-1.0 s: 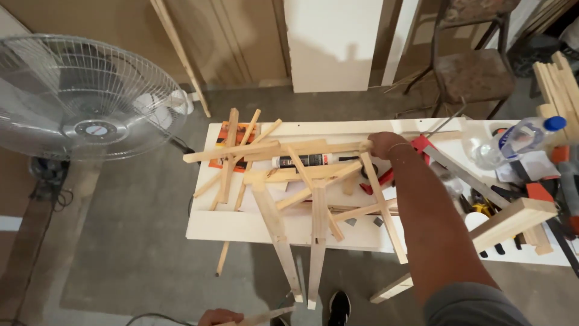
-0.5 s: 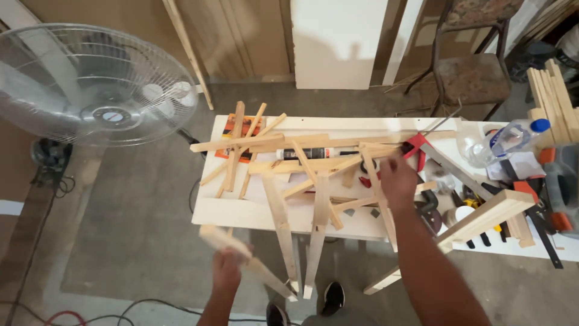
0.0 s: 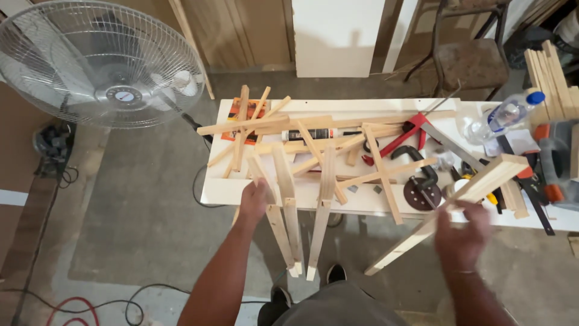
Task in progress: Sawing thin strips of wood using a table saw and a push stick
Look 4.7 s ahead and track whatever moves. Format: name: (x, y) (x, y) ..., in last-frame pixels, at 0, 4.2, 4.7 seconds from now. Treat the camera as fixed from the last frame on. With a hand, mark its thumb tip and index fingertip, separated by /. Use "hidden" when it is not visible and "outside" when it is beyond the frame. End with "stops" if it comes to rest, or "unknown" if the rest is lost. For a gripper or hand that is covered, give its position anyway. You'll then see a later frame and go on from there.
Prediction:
long notched pine board with a knot: (443, 215) outside outside
left hand: (262, 181)/(265, 193) outside outside

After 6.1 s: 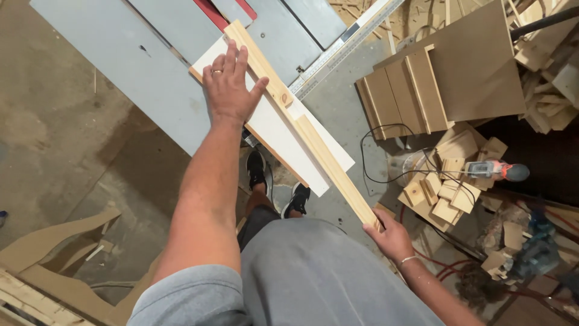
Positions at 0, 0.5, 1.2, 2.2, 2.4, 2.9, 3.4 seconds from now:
long notched pine board with a knot: (333, 170) (327, 161) (321, 151) (314, 142) (312, 141) (310, 136) (307, 134)
white tapering jig with wooden edge: (273, 129) (273, 127) (275, 130) (273, 125) (271, 124) (269, 120) (265, 117)
left hand: (266, 77)/(243, 47) (266, 80)/(243, 52) (264, 75)/(242, 47) (260, 69)/(237, 41) (258, 68)/(236, 40) (256, 65)/(233, 36) (253, 61)/(229, 33)
right hand: (366, 225)/(369, 210) (338, 180)/(335, 183) (335, 178)/(338, 186) (333, 172)/(334, 182) (332, 171)/(334, 182) (329, 167)/(331, 178) (327, 165)/(328, 175)

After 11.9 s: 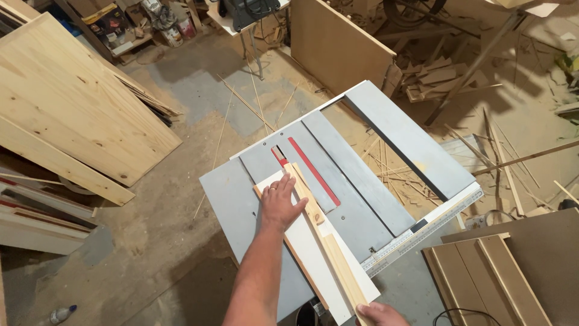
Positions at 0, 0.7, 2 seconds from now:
long notched pine board with a knot: (344, 273) (341, 271) (337, 259)
white tapering jig with wooden edge: (308, 252) (307, 250) (302, 238)
left hand: (306, 198)/(294, 178) (305, 196)/(292, 176) (299, 187)/(287, 168)

